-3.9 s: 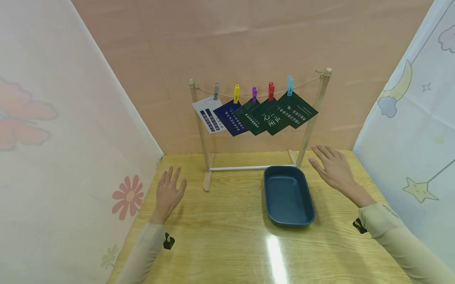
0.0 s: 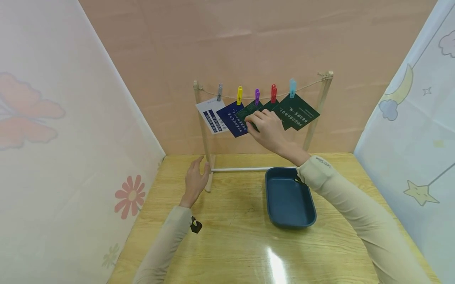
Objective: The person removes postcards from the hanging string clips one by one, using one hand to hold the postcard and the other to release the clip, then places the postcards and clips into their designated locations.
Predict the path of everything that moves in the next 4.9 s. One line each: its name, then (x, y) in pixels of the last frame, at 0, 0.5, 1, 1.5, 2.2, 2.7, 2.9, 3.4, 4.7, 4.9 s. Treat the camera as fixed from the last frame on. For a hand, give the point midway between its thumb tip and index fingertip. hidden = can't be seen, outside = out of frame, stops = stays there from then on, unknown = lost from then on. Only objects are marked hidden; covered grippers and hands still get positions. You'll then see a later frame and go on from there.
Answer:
left hand: (208, 161) (209, 157) (211, 153) (211, 150) (208, 145) (211, 139) (211, 138) (212, 135) (211, 131) (211, 131)
right hand: (250, 122) (242, 119) (239, 115) (235, 111) (229, 97) (226, 86) (223, 84) stops

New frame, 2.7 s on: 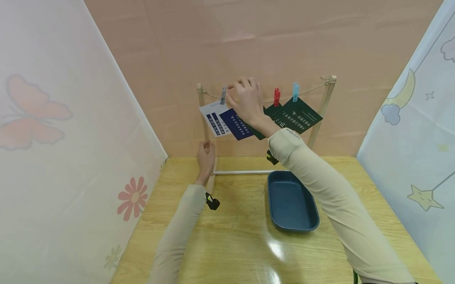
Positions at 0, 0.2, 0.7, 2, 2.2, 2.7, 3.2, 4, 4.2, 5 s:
left hand: (214, 142) (214, 141) (215, 137) (214, 133) stops

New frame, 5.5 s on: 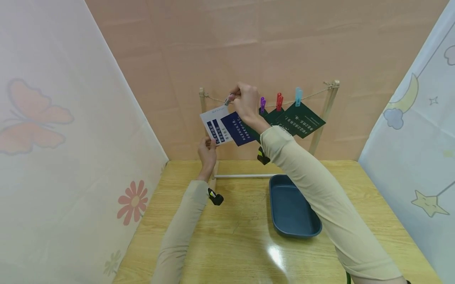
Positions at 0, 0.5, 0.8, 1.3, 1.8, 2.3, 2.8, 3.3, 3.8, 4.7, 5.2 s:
white postcard with blue stripes: (218, 125) (216, 127) (216, 128) (215, 129) (215, 132) (216, 135) (216, 139) (217, 143) (219, 149) (222, 154) (220, 157)
gray clothespin: (229, 100) (231, 98) (232, 97) (232, 97) (232, 100) (233, 102) (236, 109) (236, 118) (239, 126) (250, 142) (254, 150)
left hand: (216, 138) (215, 140) (214, 141) (213, 142) (213, 145) (213, 148) (213, 151) (214, 156) (216, 162) (219, 168) (217, 171)
right hand: (235, 92) (238, 90) (238, 90) (238, 91) (237, 95) (237, 98) (239, 107) (239, 115) (242, 125) (253, 143) (255, 151)

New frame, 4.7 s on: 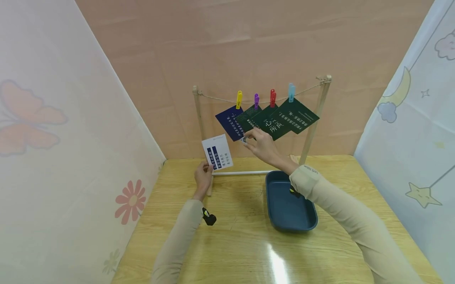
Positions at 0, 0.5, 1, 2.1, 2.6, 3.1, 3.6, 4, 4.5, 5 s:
white postcard with blue stripes: (218, 152) (216, 155) (220, 159) (228, 165) (232, 171) (234, 176) (234, 180) (234, 182) (236, 186) (236, 189)
gray clothespin: (245, 139) (248, 147) (253, 152) (256, 160) (262, 163) (267, 166) (268, 169) (270, 172) (272, 174) (274, 177)
left hand: (215, 166) (213, 168) (216, 172) (222, 178) (226, 183) (228, 189) (229, 192) (228, 195) (229, 199) (229, 202)
right hand: (248, 140) (250, 148) (255, 151) (263, 159) (270, 163) (275, 167) (277, 170) (278, 172) (281, 175) (283, 178)

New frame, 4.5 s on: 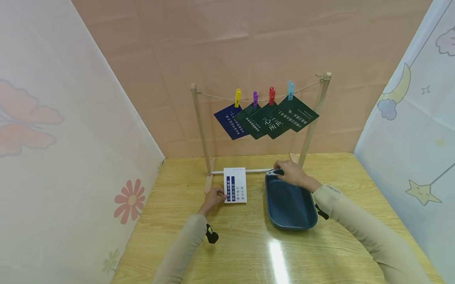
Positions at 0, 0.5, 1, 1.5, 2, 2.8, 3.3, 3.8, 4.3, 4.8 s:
white postcard with blue stripes: (235, 185) (235, 188) (237, 191) (237, 194) (237, 195) (238, 197) stops
gray clothespin: (272, 173) (274, 175) (275, 178) (276, 179) (276, 181) (279, 183) stops
left hand: (229, 198) (229, 201) (230, 203) (231, 207) stops
right hand: (280, 174) (282, 176) (283, 179) (284, 181) (284, 182) (288, 185) stops

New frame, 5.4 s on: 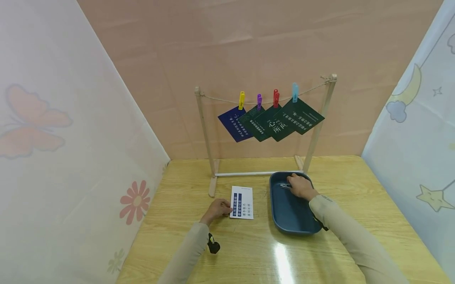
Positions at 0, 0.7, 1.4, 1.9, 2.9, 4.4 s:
left hand: (235, 212) (234, 210) (233, 210) (234, 208) (235, 195) (235, 176)
right hand: (294, 186) (293, 187) (293, 187) (292, 186) (284, 181) (273, 166)

